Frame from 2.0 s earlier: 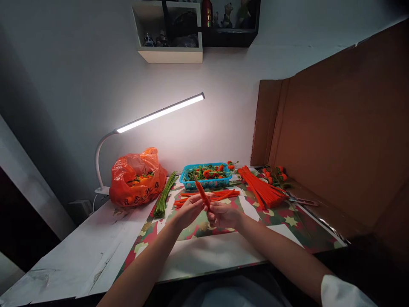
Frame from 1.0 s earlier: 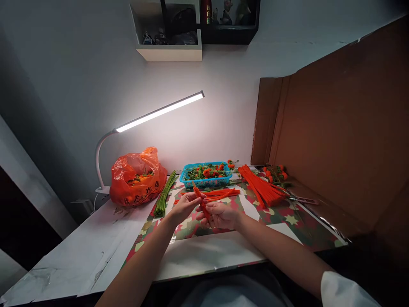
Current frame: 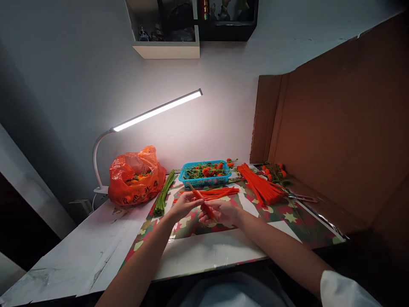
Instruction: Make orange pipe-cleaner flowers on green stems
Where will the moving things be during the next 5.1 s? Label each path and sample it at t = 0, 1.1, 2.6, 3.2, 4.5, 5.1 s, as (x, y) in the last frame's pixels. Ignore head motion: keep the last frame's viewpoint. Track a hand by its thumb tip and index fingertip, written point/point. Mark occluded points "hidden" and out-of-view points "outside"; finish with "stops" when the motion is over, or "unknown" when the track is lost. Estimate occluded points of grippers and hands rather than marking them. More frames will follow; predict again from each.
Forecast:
coiled orange pipe cleaner: (204, 206) (201, 196) (204, 200) (202, 204) (204, 207) (204, 207)
left hand: (205, 202)/(204, 202) (204, 199)/(207, 199) (201, 196)/(205, 195) (196, 190)/(197, 191) stops
right hand: (203, 202)/(201, 211) (202, 201)/(206, 203) (206, 199)/(204, 204) (202, 203)/(200, 206) (201, 207)/(206, 202) (200, 206)/(205, 202)

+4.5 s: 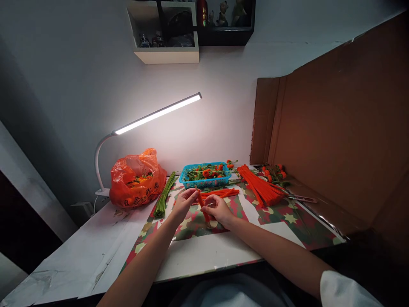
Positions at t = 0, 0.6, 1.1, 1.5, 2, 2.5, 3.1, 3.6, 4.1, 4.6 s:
coiled orange pipe cleaner: (204, 209) (204, 209) (205, 208) (205, 208) (205, 209) (203, 204) (199, 198) (205, 201) (197, 197) (198, 194)
thin wooden stick: (203, 206) (203, 205) (203, 205) (204, 205) (204, 206) (201, 201) (197, 195) (202, 193) (193, 192) (193, 190)
left hand: (198, 192)/(200, 194) (199, 193)/(201, 193) (199, 192)/(201, 193) (199, 192)/(201, 192) (198, 193)/(201, 191) (193, 189)/(195, 187) (191, 188)/(194, 188) (205, 196)/(208, 199) (189, 186)/(191, 185) (189, 185)/(191, 184)
right hand: (201, 208)/(207, 203) (201, 208)/(205, 204) (201, 207)/(206, 202) (201, 207)/(207, 200) (202, 208)/(208, 198) (204, 200)/(206, 199) (203, 204)/(205, 212) (205, 198)/(204, 207) (203, 204)/(203, 213) (206, 201)/(209, 208)

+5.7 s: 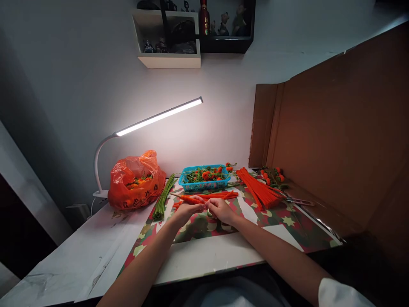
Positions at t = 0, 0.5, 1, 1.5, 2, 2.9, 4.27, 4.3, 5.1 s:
coiled orange pipe cleaner: (190, 200) (181, 192) (176, 193) (184, 193) (188, 197) (183, 195) (181, 191) (181, 192) (185, 191)
thin wooden stick: (187, 199) (204, 197) (207, 200) stops
green floral stem: hidden hidden hidden hidden (199, 189) (203, 204) (220, 202) (220, 202) (215, 204)
left hand: (205, 205)/(203, 203) (193, 194)/(189, 190) (192, 195)/(188, 193) (194, 192)/(195, 202) (200, 199)/(199, 204) (193, 193)/(194, 195) (192, 191)/(193, 192) (191, 190)/(192, 191) (188, 188)/(190, 188)
right hand: (205, 203)/(208, 210) (215, 197)/(218, 202) (224, 190)/(222, 187) (212, 192)/(208, 192) (207, 187)/(205, 186) (203, 208)/(203, 206) (209, 199)/(208, 201) (210, 198)/(208, 201) (208, 201)/(206, 204)

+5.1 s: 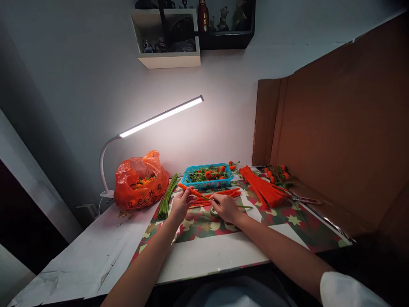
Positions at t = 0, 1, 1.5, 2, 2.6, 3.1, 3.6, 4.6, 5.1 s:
coiled orange pipe cleaner: (189, 190) (193, 191) (186, 189) (191, 190) (185, 189) (195, 190) (186, 192) (195, 204) (208, 210)
green floral stem: (219, 203) (216, 204) (210, 202) (210, 203) (206, 200) (202, 197) (191, 193) (203, 209) (211, 209)
left hand: (191, 187)/(193, 187) (198, 191)/(200, 189) (191, 187)/(192, 187) (197, 190)/(198, 190) (190, 188)/(192, 187) (203, 194)/(205, 193) (188, 190)/(186, 189) (198, 200)/(199, 189) (212, 203)/(213, 199)
right hand: (211, 200)/(210, 203) (210, 203)/(210, 208) (211, 202)/(211, 208) (209, 204)/(211, 211) (210, 202)/(212, 209) (210, 204)/(212, 211) (221, 186)/(211, 189) (214, 190)/(211, 192) (217, 187)/(215, 188)

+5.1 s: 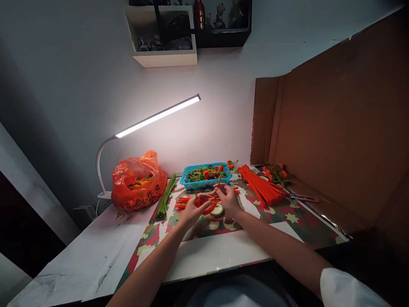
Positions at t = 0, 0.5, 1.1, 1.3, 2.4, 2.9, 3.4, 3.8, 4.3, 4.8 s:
coiled orange pipe cleaner: (207, 210) (205, 211) (201, 205) (200, 202) (197, 193) (191, 190) (202, 196) (208, 207) (211, 215) (205, 210)
green floral stem: (210, 208) (208, 211) (207, 204) (205, 200) (203, 192) (200, 187) (206, 195) (210, 206) (212, 214) (208, 207)
left hand: (211, 202)/(212, 198) (212, 205)/(210, 197) (204, 199)/(203, 197) (199, 193)/(198, 192) (186, 188)/(184, 189) (179, 187)/(178, 187) (195, 189)/(191, 189) (208, 200)/(208, 200) (210, 200)/(211, 199) (206, 197)/(204, 194)
right hand: (216, 187)/(214, 187) (212, 190)/(209, 191) (214, 204)/(213, 201) (218, 189)/(219, 188) (220, 187)/(220, 186) (225, 187)/(223, 185) (223, 183)/(222, 184) (224, 179)/(224, 180) (215, 195)/(211, 194) (216, 199)/(209, 198)

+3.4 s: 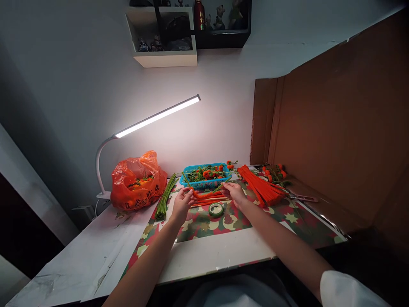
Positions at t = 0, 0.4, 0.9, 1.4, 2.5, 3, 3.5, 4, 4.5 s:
coiled orange pipe cleaner: (202, 196) (208, 207) (210, 215) (205, 210) (205, 195) (203, 190) (204, 191) (207, 194) (207, 195)
green floral stem: (205, 195) (210, 206) (212, 214) (207, 208) (208, 194) (206, 192) (208, 192) stops
left hand: (194, 190)/(191, 189) (207, 200)/(208, 200) (209, 200)/(211, 199) (206, 197)/(204, 194) (202, 198)/(204, 196) (200, 194)/(200, 191) (203, 196)/(203, 193) (204, 197)/(205, 195) (202, 197)/(206, 196)
right hand: (222, 183)/(222, 184) (224, 179)/(224, 180) (214, 195)/(210, 195) (216, 199)/(208, 198) (218, 194)/(214, 197) (212, 193)/(215, 190) (213, 196)/(214, 194) (219, 193)/(215, 192) (220, 192)/(213, 194)

